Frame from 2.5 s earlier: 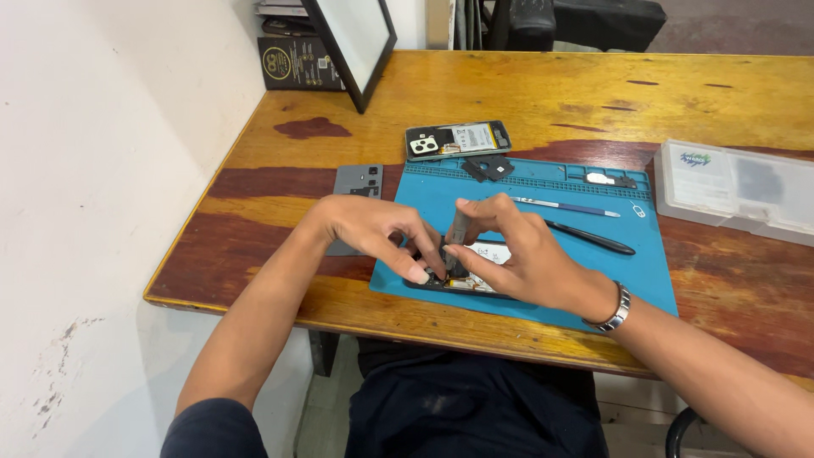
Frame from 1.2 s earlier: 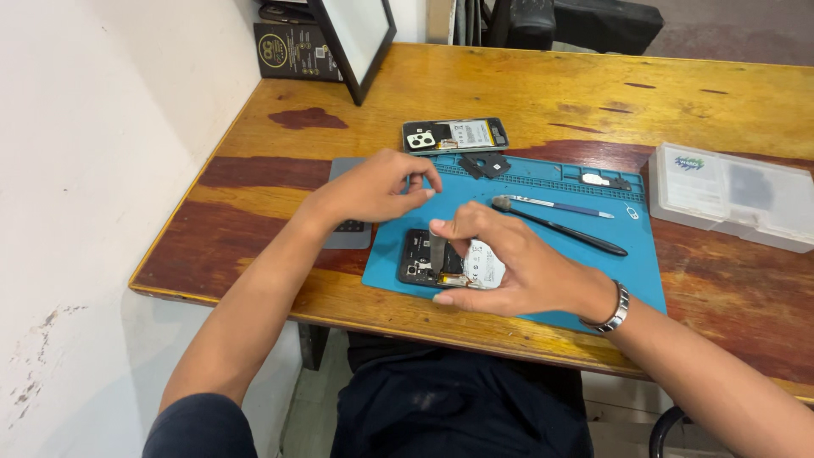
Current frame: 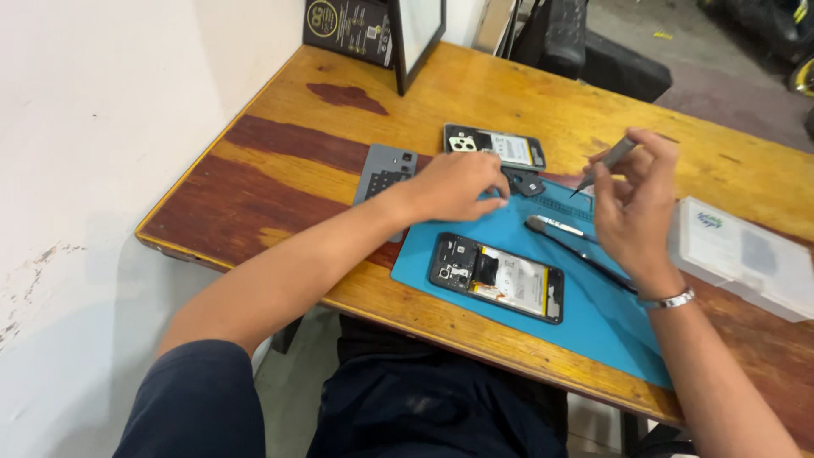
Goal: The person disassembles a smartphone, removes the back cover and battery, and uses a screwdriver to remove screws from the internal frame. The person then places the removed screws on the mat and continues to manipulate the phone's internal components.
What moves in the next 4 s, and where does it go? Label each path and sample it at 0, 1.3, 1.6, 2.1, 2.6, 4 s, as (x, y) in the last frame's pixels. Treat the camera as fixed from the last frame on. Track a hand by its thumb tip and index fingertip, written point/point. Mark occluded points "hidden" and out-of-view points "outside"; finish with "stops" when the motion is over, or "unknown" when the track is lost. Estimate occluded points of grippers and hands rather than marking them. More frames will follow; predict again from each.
gray precision screwdriver: (605, 163) (589, 183) (585, 185) (569, 191) stops
left hand: (501, 204)/(499, 199) (519, 179)/(510, 205) (517, 181)/(516, 202) (522, 183)/(518, 208) stops
right hand: (598, 164)/(631, 132) (576, 190)/(630, 159) (571, 194)/(624, 166) (556, 203)/(606, 182) stops

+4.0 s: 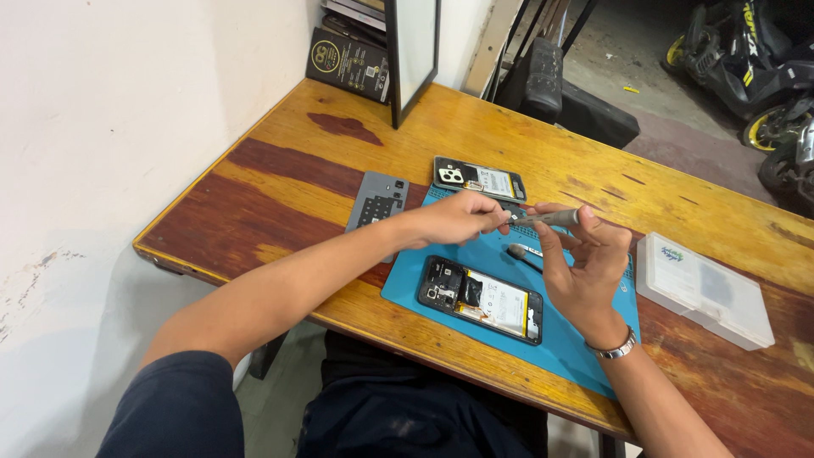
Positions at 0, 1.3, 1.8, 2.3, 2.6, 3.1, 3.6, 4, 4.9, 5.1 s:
gray precision screwdriver: (548, 219) (471, 224) (455, 229) (448, 246) (439, 246) (443, 243) (443, 245) (455, 231) (469, 228) (518, 205)
left hand: (510, 216)/(503, 238) (476, 195)/(434, 253) (473, 174)/(437, 241) (476, 218)/(476, 212) (490, 242)/(497, 232) (499, 235)/(490, 226) (470, 176)/(457, 176) (471, 191)/(462, 184) (471, 194)/(466, 191) (477, 180)/(469, 190)
right hand: (540, 228)/(579, 211) (464, 234)/(492, 207) (445, 251)/(471, 201) (435, 276)/(447, 219) (431, 280)/(443, 228) (429, 280)/(450, 227) (438, 267)/(451, 223) (459, 241)/(472, 214) (464, 235)/(494, 203) (509, 210)/(554, 188)

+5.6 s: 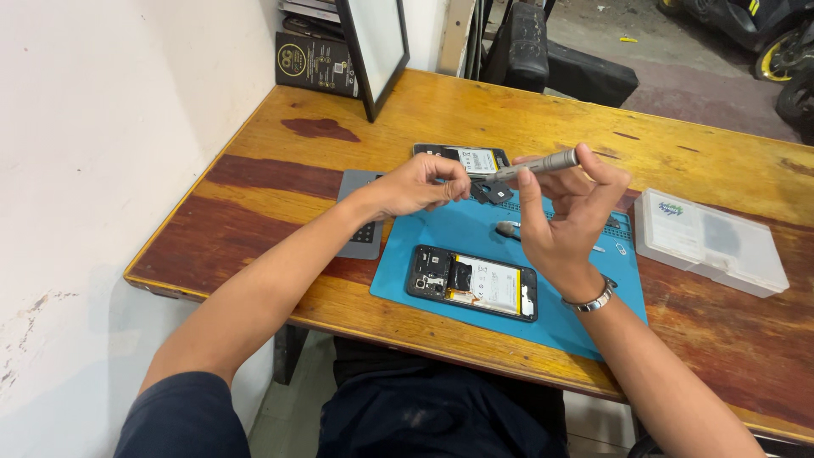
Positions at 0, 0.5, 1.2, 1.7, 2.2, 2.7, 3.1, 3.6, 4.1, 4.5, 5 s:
gray precision screwdriver: (528, 167) (521, 174) (518, 175) (517, 175) (514, 175) (502, 181) (450, 226) (440, 237) (434, 243) (422, 247) (422, 250)
left hand: (468, 186)/(462, 202) (466, 186)/(462, 201) (467, 185)/(461, 200) (467, 179)/(461, 194) (470, 181)/(462, 198) (454, 200)/(454, 208) (403, 274)/(412, 275) (398, 280)/(409, 278) (397, 277)/(411, 276) (411, 245)/(422, 248) (417, 219)/(413, 210)
right hand: (523, 176)/(572, 154) (515, 182)/(560, 155) (513, 184)/(560, 157) (512, 186)/(557, 161) (510, 185)/(554, 162) (503, 188)/(543, 162) (447, 240)/(469, 198) (438, 250)/(457, 212) (435, 260)/(447, 220) (429, 278)/(436, 223) (437, 272)/(428, 226)

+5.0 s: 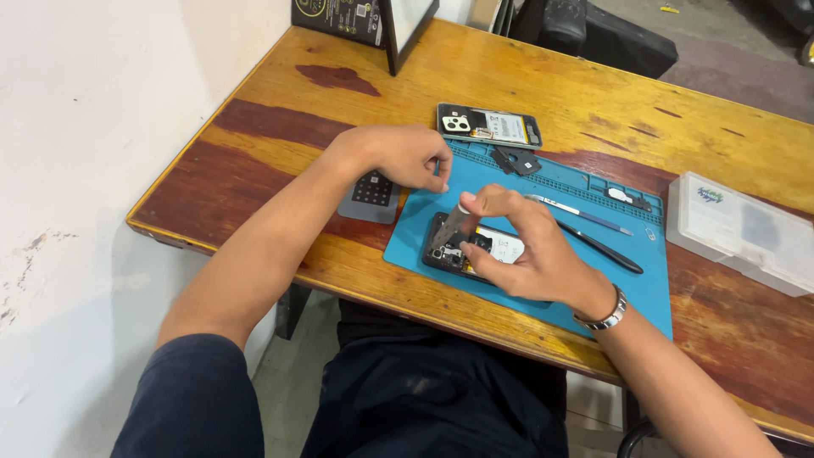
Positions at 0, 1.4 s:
right hand: (462, 249)/(461, 200) (443, 256)/(451, 221)

